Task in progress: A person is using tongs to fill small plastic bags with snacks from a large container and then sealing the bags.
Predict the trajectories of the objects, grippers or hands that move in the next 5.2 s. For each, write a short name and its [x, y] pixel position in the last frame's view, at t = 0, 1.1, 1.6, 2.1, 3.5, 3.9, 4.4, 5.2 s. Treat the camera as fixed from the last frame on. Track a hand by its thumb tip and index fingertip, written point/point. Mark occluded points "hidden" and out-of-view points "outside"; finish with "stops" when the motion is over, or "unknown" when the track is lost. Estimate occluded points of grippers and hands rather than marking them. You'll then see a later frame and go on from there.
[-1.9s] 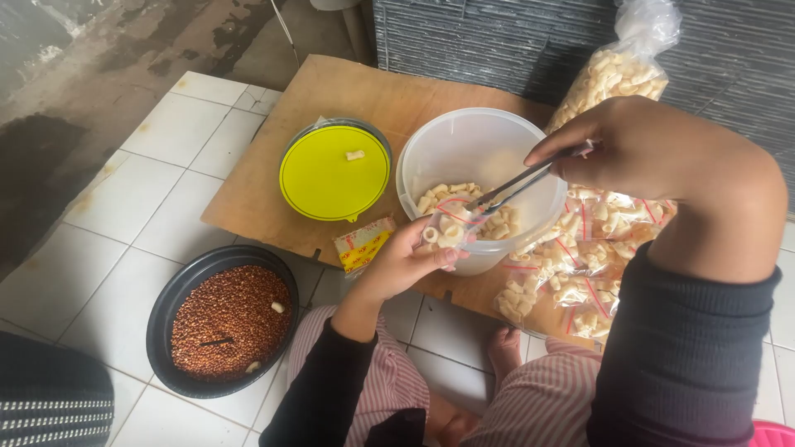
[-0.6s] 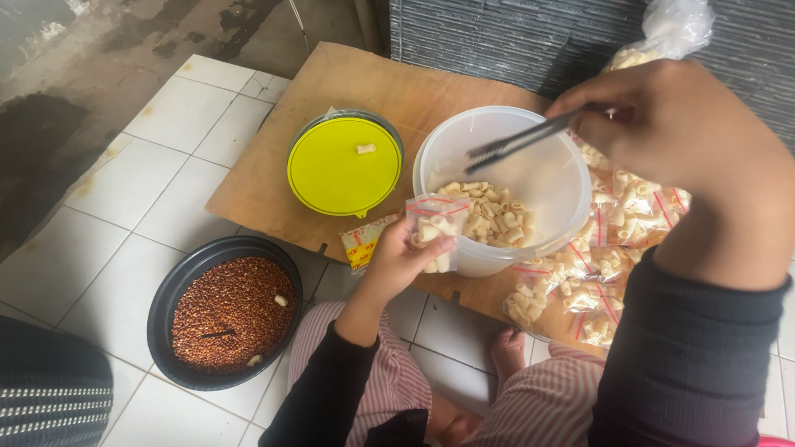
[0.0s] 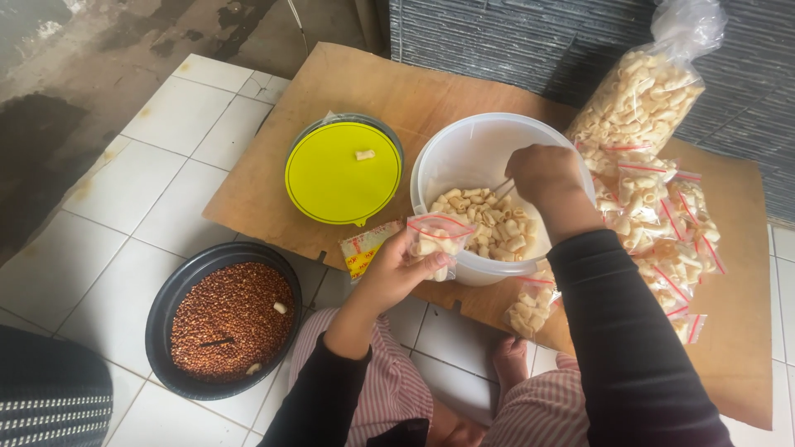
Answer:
metal tongs: [503, 190] [543, 188] [531, 230] [608, 111] [663, 287] [665, 298] [652, 305] [663, 306]
small clear zip bag with red seal: [436, 245] [468, 264] [477, 276] [484, 281] [593, 322] stops
left hand: [448, 254]/[451, 232] [470, 275]/[471, 243] [483, 285]/[483, 249] [488, 291]/[493, 263] [559, 284]/[562, 280] [562, 287]/[565, 289] [579, 303]/[583, 296] [563, 303]/[569, 297]
right hand: [524, 170]/[521, 177] [609, 181]/[581, 164] [581, 219]/[544, 215] [639, 177]/[630, 181] [609, 298]/[609, 294] [605, 301]/[606, 299] [594, 306]/[597, 301] [607, 309]/[612, 308]

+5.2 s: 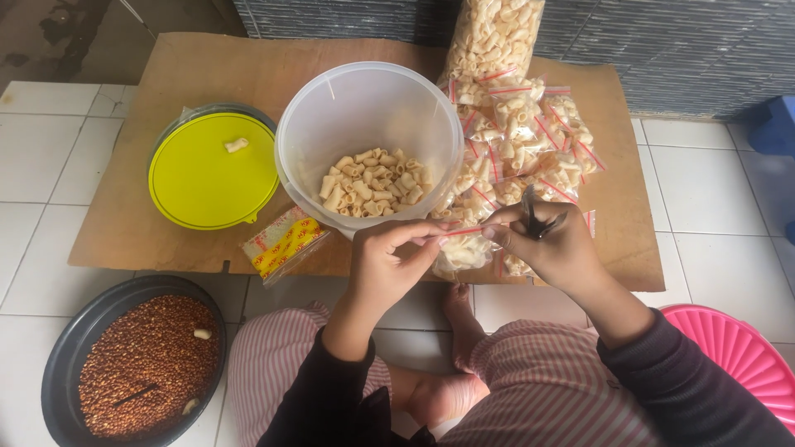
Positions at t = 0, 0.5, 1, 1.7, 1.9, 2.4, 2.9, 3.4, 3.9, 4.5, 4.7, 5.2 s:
metal tongs: [532, 214] [526, 222] [496, 234] [546, 228] [640, 206] [565, 210] [538, 234] [393, 226] [243, 213] [240, 196] [237, 193] [247, 183]
small clear zip bag with red seal: [462, 250] [470, 249] [473, 255] [503, 260] [489, 259] [501, 220] [497, 212] [499, 223] stops
yellow packet of plastic bags: [286, 245] [286, 245] [286, 245] [286, 245] [286, 245] [286, 245] [286, 245] [286, 245] [265, 247] [260, 240] [261, 240] [253, 252]
left hand: [440, 239]/[443, 231] [451, 242]/[458, 237] [465, 238]/[467, 234] [496, 250]/[484, 246] [481, 247]/[467, 248] [489, 202]/[486, 200] [483, 240]/[488, 208] [280, 286]/[281, 278] [286, 268]/[288, 269] [283, 258]/[277, 252] [280, 257]/[279, 261] [263, 272]/[258, 274]
right hand: [487, 232]/[492, 229] [489, 237]/[501, 238] [474, 250]/[474, 235] [527, 241]/[529, 239] [577, 223]/[572, 220] [539, 224]/[535, 217] [526, 223]/[517, 213] [382, 267]/[380, 281] [245, 252]/[249, 264] [234, 238]/[236, 254] [234, 235]/[236, 251] [238, 227]/[239, 241]

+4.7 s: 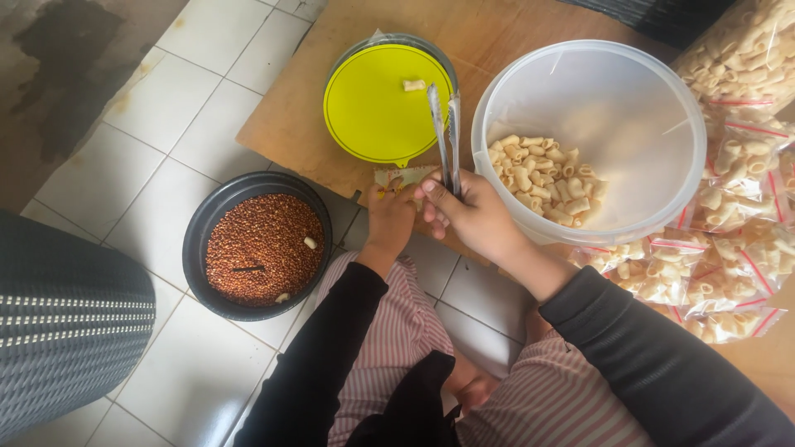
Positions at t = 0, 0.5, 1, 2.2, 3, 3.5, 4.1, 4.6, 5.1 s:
metal tongs: [446, 142] [463, 136] [454, 178] [482, 213] [475, 224] [472, 322] [545, 216] [597, 147] [563, 172]
small clear zip bag with red seal: hidden hidden [384, 204] [448, 248] [463, 258] [476, 287] [485, 265] [520, 253] [521, 294]
left hand: [414, 207]/[411, 210] [404, 217]/[401, 217] [377, 209]/[380, 198] [447, 246]/[442, 238] [501, 283]/[466, 207] [508, 324]/[505, 264] [500, 296]/[504, 246] [542, 293]/[548, 234] [545, 331]/[549, 267]
right hand: [426, 181]/[418, 196] [436, 176]/[427, 189] [412, 222]/[413, 210] [443, 256]/[453, 248] [475, 254]/[481, 241] [477, 292]/[473, 292] [538, 258]/[544, 229] [647, 138]/[649, 139] [592, 161]/[586, 168]

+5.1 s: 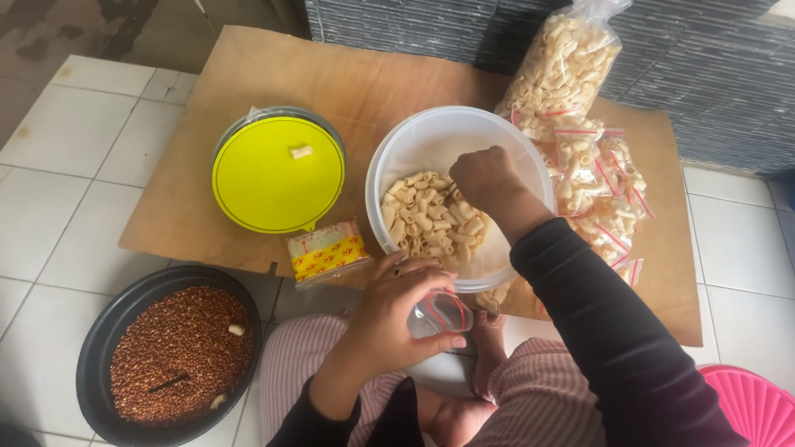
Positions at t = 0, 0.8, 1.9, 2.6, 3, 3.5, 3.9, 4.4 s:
metal tongs: [452, 194] [545, 234] [460, 169] [470, 148] [479, 180] [438, 258] [476, 154] [478, 197]
small clear zip bag with red seal: [439, 315] [425, 271] [365, 253] [373, 258] [398, 265] [419, 292] [395, 255] [431, 298]
left hand: [467, 341]/[453, 285] [456, 284]/[453, 238] [379, 255]/[394, 206] [384, 242]/[409, 216] [425, 269]/[437, 233] [450, 288]/[453, 271] [428, 288]/[417, 255] [462, 333]/[441, 286]
right hand: [470, 179]/[468, 186] [592, 230]/[550, 206] [484, 142]/[485, 148] [501, 131]/[476, 140] [527, 161]/[495, 162] [462, 242]/[430, 251] [505, 136]/[492, 140] [491, 174]/[497, 178]

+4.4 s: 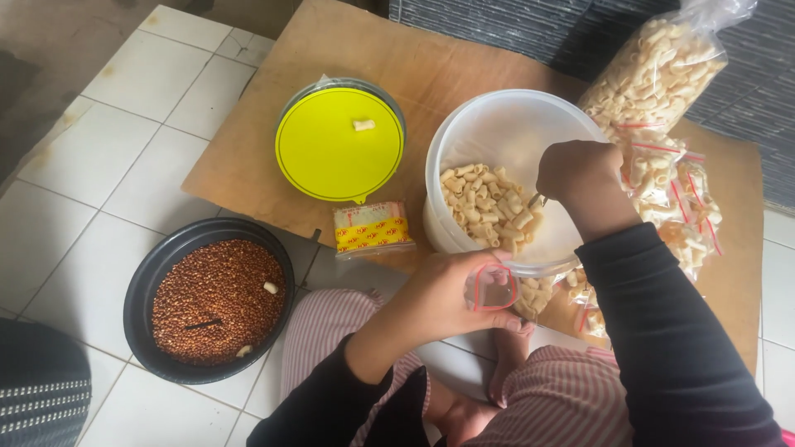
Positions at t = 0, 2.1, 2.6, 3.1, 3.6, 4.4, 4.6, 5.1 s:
metal tongs: [539, 199] hidden [514, 163] hidden hidden [540, 221] [529, 241] [583, 151]
small clear zip bag with red seal: [491, 289] [464, 255] [480, 279] [483, 292] [472, 294] [458, 281] [471, 285] [480, 257]
left hand: [519, 331]/[502, 279] [484, 278]/[484, 248] [507, 312]/[500, 282] [517, 332]/[511, 290] [507, 330]/[503, 293] [492, 290]/[499, 269] [504, 294]/[509, 271] [509, 288]/[499, 260]
right hand: [559, 177]/[564, 183] [743, 176]/[716, 174] [543, 148]/[543, 149] [517, 154]/[516, 162] [518, 153]/[516, 162] [596, 200]/[556, 197] [578, 217]/[531, 224] [640, 139]/[605, 144]

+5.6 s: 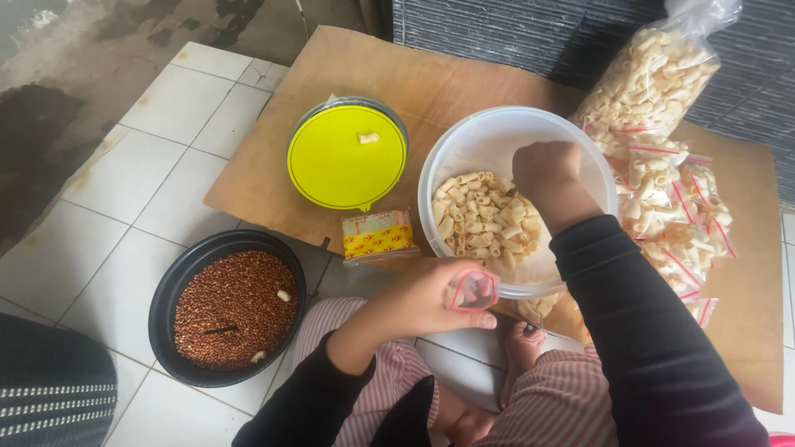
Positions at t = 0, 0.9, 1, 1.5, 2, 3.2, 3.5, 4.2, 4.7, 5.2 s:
metal tongs: [513, 191] [565, 177] [560, 199] [513, 254] [526, 244] [530, 224] [531, 229] [494, 227] [502, 242] [508, 208]
small clear zip bag with red seal: [471, 291] [459, 256] [454, 265] [468, 295] [476, 286] [472, 274] [471, 259] [464, 246] [473, 244] [454, 228]
left hand: [495, 325]/[485, 295] [490, 267]/[494, 243] [483, 267]/[473, 260] [499, 295]/[504, 286] [500, 287]/[512, 277] [489, 264]/[510, 230] [479, 226]/[502, 206] [470, 206]/[492, 193] [482, 212]/[498, 202] [466, 278]/[482, 211]
right hand: [529, 168]/[534, 175] [633, 156]/[593, 151] [626, 172]/[584, 170] [598, 242]/[556, 259] [605, 234]/[542, 235] [580, 189]/[547, 205] [585, 202]/[549, 210] [525, 208]/[495, 217] [540, 211]/[555, 242] [551, 187]/[522, 189]

